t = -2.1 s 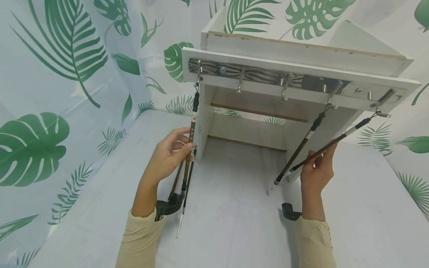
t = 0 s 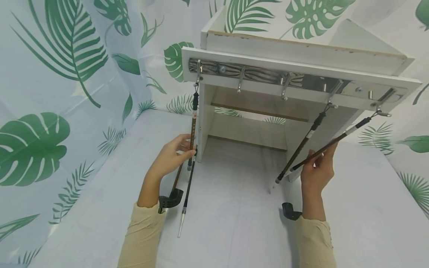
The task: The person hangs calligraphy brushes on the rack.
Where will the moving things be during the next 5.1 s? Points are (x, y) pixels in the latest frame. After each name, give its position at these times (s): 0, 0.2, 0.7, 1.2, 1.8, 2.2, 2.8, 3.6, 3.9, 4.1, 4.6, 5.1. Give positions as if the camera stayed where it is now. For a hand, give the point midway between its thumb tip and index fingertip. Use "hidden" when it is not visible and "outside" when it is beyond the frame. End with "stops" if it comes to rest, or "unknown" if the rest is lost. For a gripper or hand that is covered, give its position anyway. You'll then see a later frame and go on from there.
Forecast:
reddish-brown calligraphy brush: (177, 178) (177, 178) (177, 178) (177, 178) (177, 178) (177, 177) (177, 176) (170, 153) (165, 140) (163, 138) (161, 130) (168, 130)
left hand: (202, 143) (201, 144) (192, 152) (189, 158) (189, 164) (189, 171) (187, 170) (179, 145) (174, 136) (172, 133) (170, 127) (179, 133)

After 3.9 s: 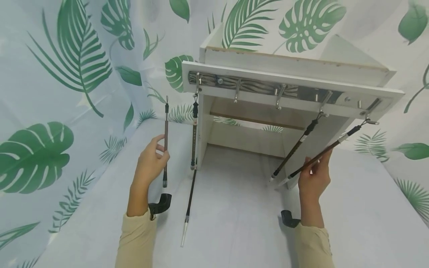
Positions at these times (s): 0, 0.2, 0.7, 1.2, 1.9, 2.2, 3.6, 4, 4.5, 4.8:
reddish-brown calligraphy brush: (166, 147) (164, 145) (162, 137) (169, 137) (196, 146) (205, 149) (220, 153) stops
left hand: (174, 143) (172, 140) (170, 135) (179, 140) (203, 149) (212, 152) (223, 157) stops

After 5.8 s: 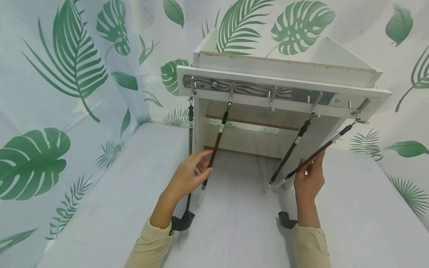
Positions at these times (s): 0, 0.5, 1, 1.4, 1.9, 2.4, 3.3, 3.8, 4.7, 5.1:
reddish-brown calligraphy brush: (214, 151) (227, 141) stops
dark, near-black calligraphy brush: (188, 201) (188, 201) (188, 201) (188, 201) (189, 197) (184, 194) (185, 182) (188, 178) (231, 169) (264, 170)
left hand: (219, 161) (214, 165) (207, 170) (204, 178) (201, 178) (195, 176) (196, 163) (199, 161) (237, 157) (262, 158)

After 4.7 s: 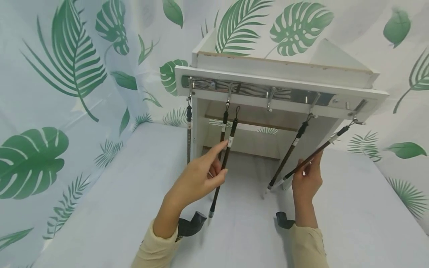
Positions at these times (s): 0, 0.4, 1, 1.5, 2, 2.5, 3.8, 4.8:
dark, near-black calligraphy brush: (223, 168) (248, 168) (258, 168) (256, 170) (254, 168) (256, 171) (256, 168) (262, 167)
left hand: (234, 157) (259, 158) (268, 159) (267, 160) (264, 158) (268, 160) (268, 155) (271, 161)

